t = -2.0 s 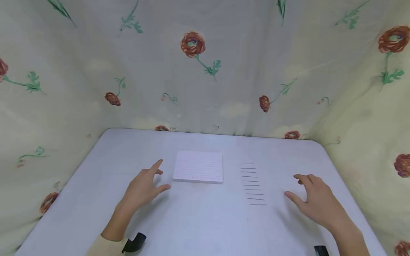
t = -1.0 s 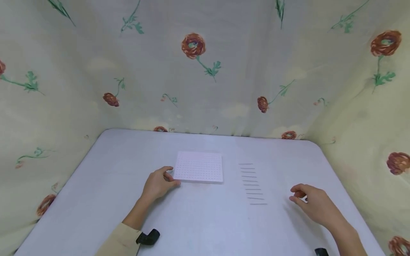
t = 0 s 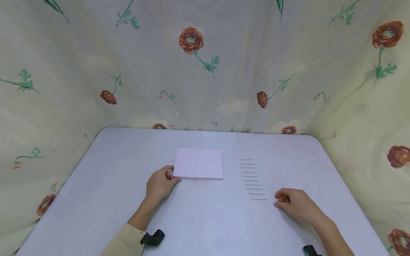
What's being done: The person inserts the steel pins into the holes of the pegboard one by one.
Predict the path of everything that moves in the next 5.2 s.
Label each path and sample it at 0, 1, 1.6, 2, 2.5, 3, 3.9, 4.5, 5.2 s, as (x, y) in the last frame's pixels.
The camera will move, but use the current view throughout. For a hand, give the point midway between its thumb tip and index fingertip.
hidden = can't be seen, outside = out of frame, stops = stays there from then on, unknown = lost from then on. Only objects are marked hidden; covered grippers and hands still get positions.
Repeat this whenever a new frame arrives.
thin steel pin: (259, 200) (259, 200) (257, 200) (257, 199) (258, 194) (266, 183) (270, 179) (254, 173) (231, 166)
right hand: (274, 197) (266, 196) (265, 197) (267, 198) (266, 193) (272, 179) (274, 168) (259, 160) (237, 155)

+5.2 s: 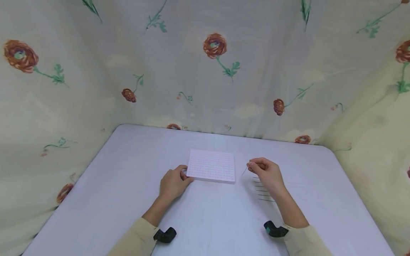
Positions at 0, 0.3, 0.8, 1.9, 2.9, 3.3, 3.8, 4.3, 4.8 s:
thin steel pin: (245, 171) (232, 169) (212, 169) (191, 168) stops
right hand: (251, 160) (238, 158) (219, 159) (197, 160) (194, 164) (193, 165) (194, 165) (202, 163) (216, 164)

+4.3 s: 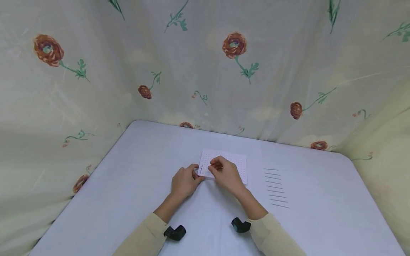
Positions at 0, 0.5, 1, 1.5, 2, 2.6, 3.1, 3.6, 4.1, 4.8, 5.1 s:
right hand: (214, 164) (229, 165) (254, 171) (271, 178) (284, 187) (298, 199) (299, 206) (296, 206) (293, 205) (285, 202) (285, 202)

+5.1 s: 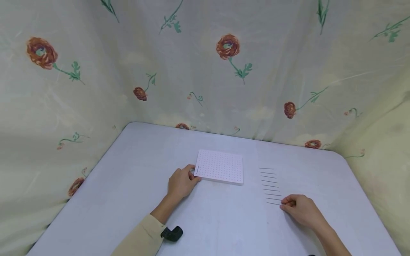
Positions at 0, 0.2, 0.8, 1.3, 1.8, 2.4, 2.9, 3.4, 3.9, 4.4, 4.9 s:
thin steel pin: (274, 204) (274, 204) (273, 201) (275, 196) (281, 183) (282, 181) (275, 183) (270, 178) (258, 177) (245, 174) (229, 169)
right hand: (281, 200) (281, 201) (281, 203) (282, 201) (284, 186) (287, 179) (279, 175) (275, 169) (262, 166) (250, 164) (233, 162)

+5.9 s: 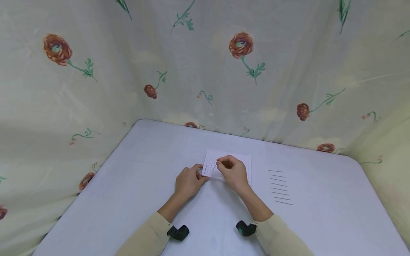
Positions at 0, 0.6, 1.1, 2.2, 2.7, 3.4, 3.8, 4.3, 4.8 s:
right hand: (221, 161) (215, 165) (214, 165) (213, 166) (221, 164) (242, 164) (257, 169) (276, 178) (293, 190)

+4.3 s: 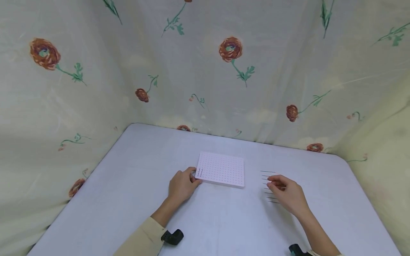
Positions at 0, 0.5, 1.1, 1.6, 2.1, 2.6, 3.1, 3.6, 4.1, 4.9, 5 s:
thin steel pin: (274, 202) (274, 202) (274, 202) (274, 202) (274, 202) (276, 202) (275, 201) (277, 195) (279, 187) (277, 193) (275, 194)
right hand: (268, 178) (284, 189) (293, 201) (291, 203) (286, 201) (281, 199) (281, 200) (282, 198) (281, 186) (279, 181) (278, 180)

